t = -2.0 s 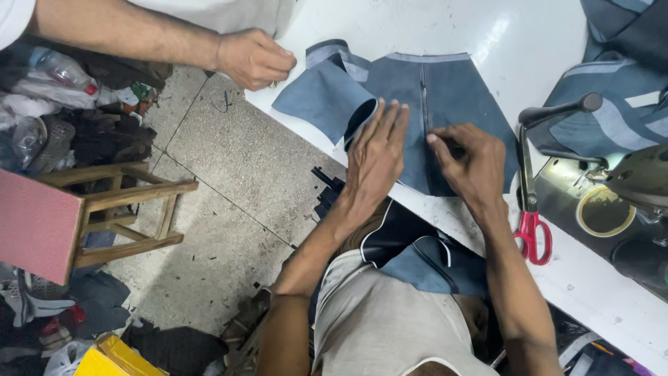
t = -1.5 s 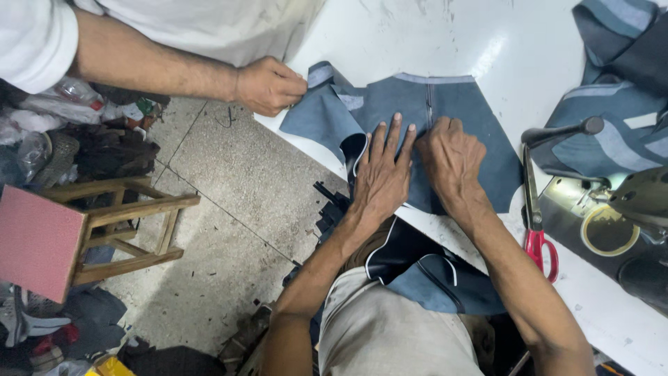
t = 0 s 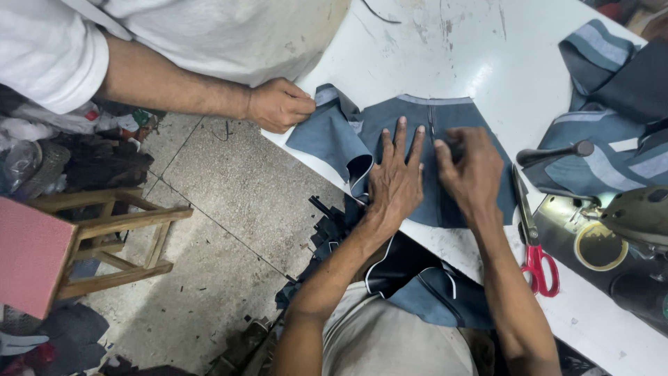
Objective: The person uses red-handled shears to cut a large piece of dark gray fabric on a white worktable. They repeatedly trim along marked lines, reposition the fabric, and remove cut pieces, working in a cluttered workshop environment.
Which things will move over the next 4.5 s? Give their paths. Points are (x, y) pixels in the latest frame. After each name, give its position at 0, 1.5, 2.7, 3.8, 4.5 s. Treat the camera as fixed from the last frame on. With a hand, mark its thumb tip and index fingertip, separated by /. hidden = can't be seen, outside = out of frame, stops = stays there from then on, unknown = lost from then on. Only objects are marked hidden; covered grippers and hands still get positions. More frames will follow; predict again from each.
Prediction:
blue-gray fabric panel with center seam: (426, 157) (427, 158) (425, 167) (409, 151) (407, 149)
thin dark fabric strip: hidden (473, 179) (447, 180) (460, 185) (456, 185)
left hand: (421, 170)/(419, 129) (422, 161)/(420, 124) (429, 185)/(437, 173) (455, 190)/(453, 183) (454, 191)/(450, 183)
right hand: (446, 145)/(453, 142) (484, 185)/(483, 185) (434, 190)/(445, 191) (465, 189)/(464, 189) (465, 184)/(460, 188)

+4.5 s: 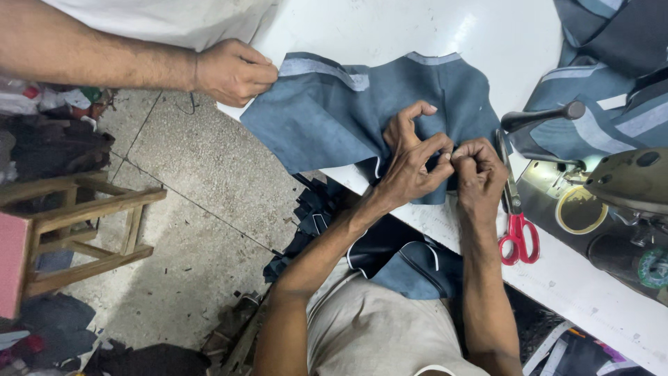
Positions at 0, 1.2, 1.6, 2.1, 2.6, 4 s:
red-handled shears: (512, 204) (490, 246) (483, 224) (481, 224) (490, 221) (542, 223)
blue-gray fabric panel with center seam: (397, 120) (405, 129) (399, 129) (402, 133) (391, 129) (381, 129)
thin dark fabric strip: (452, 156) (472, 142) (471, 143) (471, 146) (467, 114) (467, 114)
left hand: (450, 162)/(445, 154) (467, 156)/(462, 151) (465, 158)/(460, 154) (465, 159)/(459, 154) (462, 169)/(426, 119) (366, 140)/(362, 92)
right hand: (462, 154)/(456, 159) (469, 283)/(506, 280) (470, 257)/(499, 256) (468, 254)/(496, 250) (479, 250)/(496, 250) (436, 183)/(427, 179)

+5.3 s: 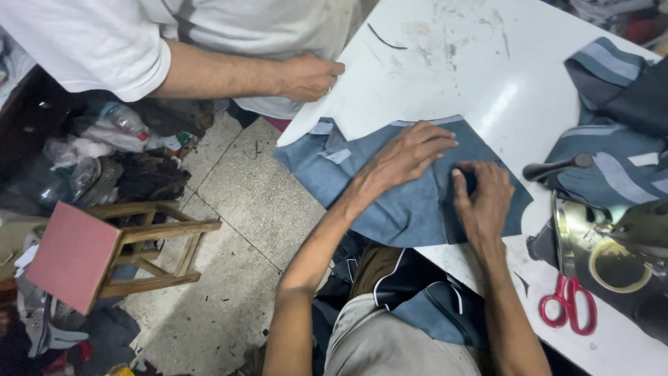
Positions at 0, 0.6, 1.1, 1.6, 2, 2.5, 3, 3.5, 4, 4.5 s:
blue-gray fabric panel with center seam: (412, 186) (411, 185) (413, 180) (409, 181) (411, 183) (410, 178) (409, 181) (415, 174) (412, 171) (373, 167)
left hand: (434, 160)/(452, 148) (431, 172)/(441, 166) (440, 175)/(440, 165) (431, 171)/(441, 159) (426, 165)/(437, 164) (418, 169)/(433, 160) (430, 172)/(435, 164) (429, 160)/(441, 160) (435, 160)/(427, 160) (424, 172)/(415, 170)
right hand: (455, 176)/(460, 168) (452, 176)/(458, 167) (455, 173)/(459, 166) (455, 171)/(462, 164) (453, 171)/(460, 166) (448, 170)/(457, 165) (444, 175)/(456, 169) (460, 166)/(459, 157) (444, 164)/(480, 140) (429, 164)/(450, 150)

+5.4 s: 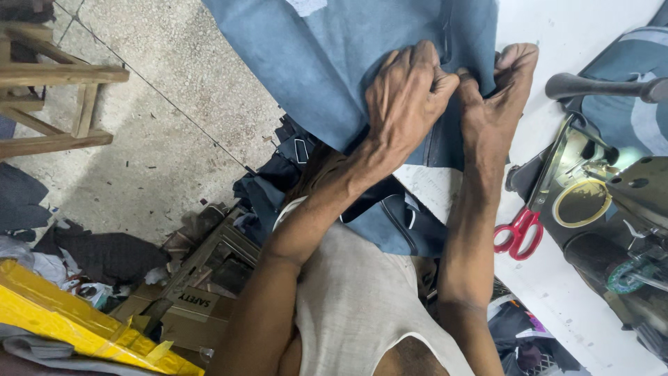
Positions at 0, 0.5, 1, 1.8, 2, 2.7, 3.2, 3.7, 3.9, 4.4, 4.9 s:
red-handled shears: (536, 201) (536, 201) (536, 201) (536, 201) (536, 201) (536, 201) (536, 201) (536, 201) (536, 201) (532, 216) (512, 251)
blue-gray fabric panel with center seam: (376, 52) (390, 58) (409, 75) (415, 88) (411, 88) (412, 85) (413, 90) (410, 91) (416, 90) (423, 96) (423, 108)
left hand: (441, 68)/(427, 73) (415, 69)/(405, 64) (432, 102)/(463, 90) (421, 124)/(427, 121) (421, 125)/(433, 119) (433, 128)/(444, 123) (428, 133)/(438, 127) (422, 135)/(430, 130) (429, 132)/(431, 126) (434, 134)/(437, 126) (439, 129)/(439, 124)
right hand: (462, 77)/(495, 69) (487, 80)/(526, 43) (450, 145)/(458, 125) (458, 132)/(465, 116) (452, 136)/(466, 119) (447, 131)/(468, 128) (446, 138)/(475, 132) (446, 130)/(477, 117) (465, 127)/(487, 122) (509, 248)/(545, 253) (497, 279)/(498, 276)

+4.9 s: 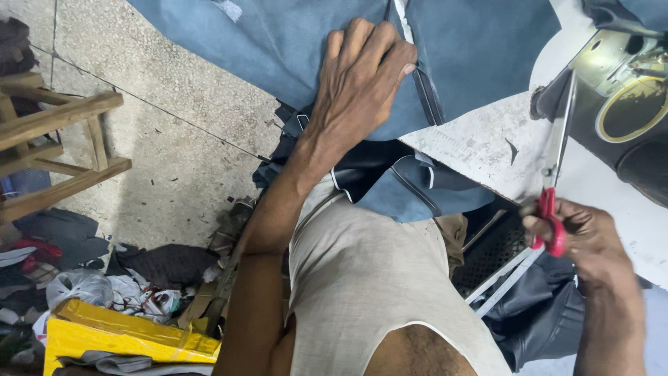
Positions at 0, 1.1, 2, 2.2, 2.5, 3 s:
red-handled shears: (550, 178) (496, 136) (487, 142) (484, 142) (483, 142) (487, 134)
blue-gray fabric panel with center seam: (386, 42) (394, 55) (396, 64) (397, 65) (401, 60) (386, 45)
left hand: (413, 63)/(410, 57) (415, 65)/(407, 55) (415, 57)/(408, 50) (414, 58)/(406, 48) (401, 37)/(400, 34) outside
right hand: (528, 218)/(532, 213) (507, 183)/(539, 160) (505, 181)/(519, 164) (502, 178)/(512, 158) (497, 185)/(508, 177) (463, 178)/(480, 184)

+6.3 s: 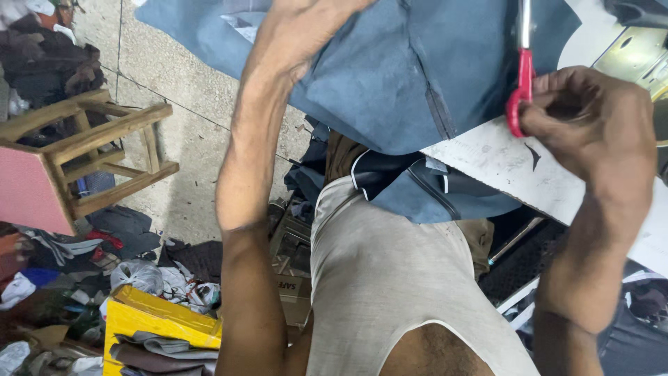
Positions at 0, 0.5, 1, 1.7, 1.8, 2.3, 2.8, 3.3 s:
red-handled shears: (524, 44) (511, 152) (527, 134) (523, 129) (522, 131) (491, 133) (482, 130) (476, 140)
blue-gray fabric panel with center seam: hidden (435, 81) (450, 88) (451, 94) stops
right hand: (520, 110)/(532, 101) (496, 193)/(554, 189) (537, 186)/(567, 172) (548, 187)/(563, 178) (547, 185)/(560, 180) (481, 173)/(518, 175) (459, 171)/(502, 174) (450, 178)/(489, 182)

